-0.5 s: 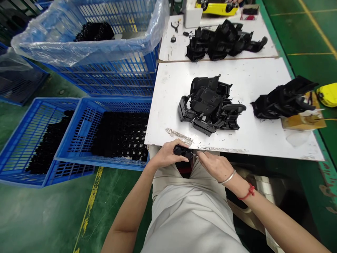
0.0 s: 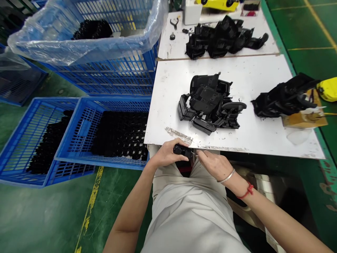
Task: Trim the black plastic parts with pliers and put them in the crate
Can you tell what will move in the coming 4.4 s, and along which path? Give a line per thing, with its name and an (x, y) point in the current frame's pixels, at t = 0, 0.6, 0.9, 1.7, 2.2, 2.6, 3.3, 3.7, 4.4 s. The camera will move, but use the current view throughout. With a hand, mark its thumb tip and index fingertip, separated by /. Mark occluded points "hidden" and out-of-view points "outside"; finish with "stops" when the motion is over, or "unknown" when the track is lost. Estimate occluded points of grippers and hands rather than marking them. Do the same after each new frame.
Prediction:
right hand: (200, 155)/(198, 154) (205, 156)/(198, 154) (201, 156)/(197, 156) (200, 158)/(196, 156) (198, 158)/(196, 158) (196, 158)/(194, 157) (197, 158)/(195, 157) (196, 157)/(194, 157) (198, 158)/(198, 161)

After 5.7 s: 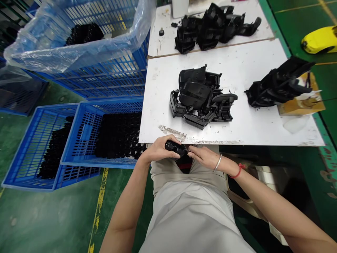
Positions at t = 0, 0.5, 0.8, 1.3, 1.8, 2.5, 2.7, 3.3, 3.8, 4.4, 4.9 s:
black plastic part: (175, 148) (176, 147) (176, 147) (176, 148) (175, 150) (181, 158) (180, 162) (185, 171) (176, 150) stops
red-handled trimming tool: (189, 153) (191, 152) (190, 152) (189, 152) (199, 153) (205, 156) (207, 158) (206, 165) (197, 154) (194, 151) (194, 151)
left hand: (181, 156)/(180, 145) (181, 156)/(180, 145) (181, 156)/(180, 144) (181, 155)/(180, 144) (179, 160)/(177, 146) (190, 169)/(185, 153) (187, 174)/(182, 155) (178, 175)/(180, 155) (181, 158)/(180, 145) (183, 157)/(181, 145) (183, 156)/(181, 145)
right hand: (188, 153)/(192, 157) (191, 154)/(193, 158) (192, 154)/(193, 155) (191, 152)/(190, 152) (190, 153)/(189, 152) (197, 156)/(196, 158) (197, 160)/(197, 162) (194, 165)/(194, 168) (196, 154)/(195, 154) (200, 153)/(196, 153) (199, 153)/(196, 153)

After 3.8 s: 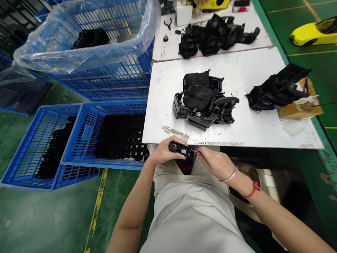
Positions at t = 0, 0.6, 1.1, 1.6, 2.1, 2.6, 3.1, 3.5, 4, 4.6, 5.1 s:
black plastic part: (180, 150) (179, 147) (179, 147) (180, 146) (181, 147) (181, 148) (180, 148) (180, 148) (180, 148) (177, 163) (181, 174)
red-handled trimming tool: (200, 154) (197, 152) (197, 152) (196, 151) (196, 151) (198, 152) (197, 152) (197, 153) (197, 155) (203, 161) (200, 168)
left hand: (185, 158)/(183, 145) (186, 156)/(185, 145) (187, 155)/(185, 145) (187, 156)/(185, 145) (187, 156)/(185, 145) (186, 158)/(184, 147) (186, 158)/(184, 146) (186, 157)/(184, 146) (185, 157)/(183, 145) (170, 168)/(171, 152) (168, 169)/(175, 154)
right hand: (199, 154)/(198, 154) (203, 153)/(199, 154) (202, 153)/(199, 154) (200, 154)/(198, 155) (198, 153)/(197, 154) (194, 153)/(199, 157) (195, 154)/(200, 157) (194, 154)/(199, 158) (194, 158)/(199, 161) (193, 161)/(192, 163) (190, 169)/(182, 163)

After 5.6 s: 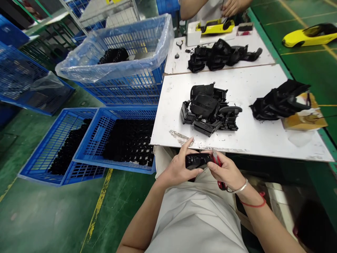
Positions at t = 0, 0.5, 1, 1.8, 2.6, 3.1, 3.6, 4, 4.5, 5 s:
black plastic part: (198, 161) (206, 171) (203, 178) (172, 78) (187, 73) stops
black plastic part: (204, 105) (204, 105) (204, 105) (204, 105) (204, 105) (204, 105) (208, 103) (200, 127) (194, 150) (185, 151)
red-handled trimming tool: (219, 170) (222, 178) (230, 185) (241, 152) (236, 146) (233, 143) (234, 145) (239, 152) (215, 159) (202, 159)
left hand: (203, 171)/(192, 138) (213, 190)/(207, 147) (207, 203)/(209, 164) (173, 90)/(177, 77) (188, 79)/(186, 65) (191, 92)/(189, 81) (205, 104)/(208, 98) (190, 129)/(195, 133) (183, 159)/(186, 152) (183, 141)/(180, 136)
right hand: (206, 162)/(201, 155) (218, 168)/(208, 159) (216, 182)/(210, 169) (232, 145)/(226, 143) unknown

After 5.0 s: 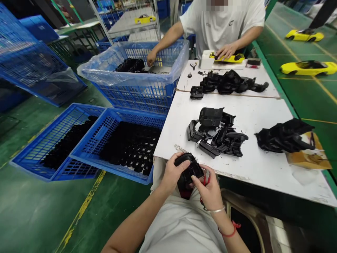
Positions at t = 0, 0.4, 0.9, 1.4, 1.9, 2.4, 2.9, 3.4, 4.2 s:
red-handled trimming tool: (205, 183) (213, 189) (215, 182) (211, 180) (206, 177) (204, 175) stops
left hand: (189, 160)/(186, 154) (188, 162)/(185, 150) (197, 174)/(195, 162) (197, 175)/(196, 163) (195, 178)/(196, 165) stops
right hand: (193, 175)/(199, 166) (210, 170)/(203, 172) (209, 174)/(206, 161) (205, 176)/(199, 172) (204, 177)/(202, 180) (198, 178)/(203, 179) (198, 177)/(203, 179) stops

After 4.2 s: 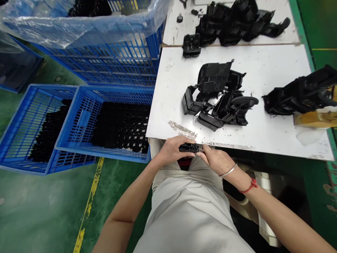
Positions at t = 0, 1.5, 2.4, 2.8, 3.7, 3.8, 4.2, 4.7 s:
right hand: (195, 152)/(203, 152) (195, 153)/(203, 154) (197, 153)/(204, 154) (195, 153)/(201, 154) (205, 156)/(204, 158) (206, 156)/(205, 158) (209, 157)/(206, 158) (202, 157)/(205, 159)

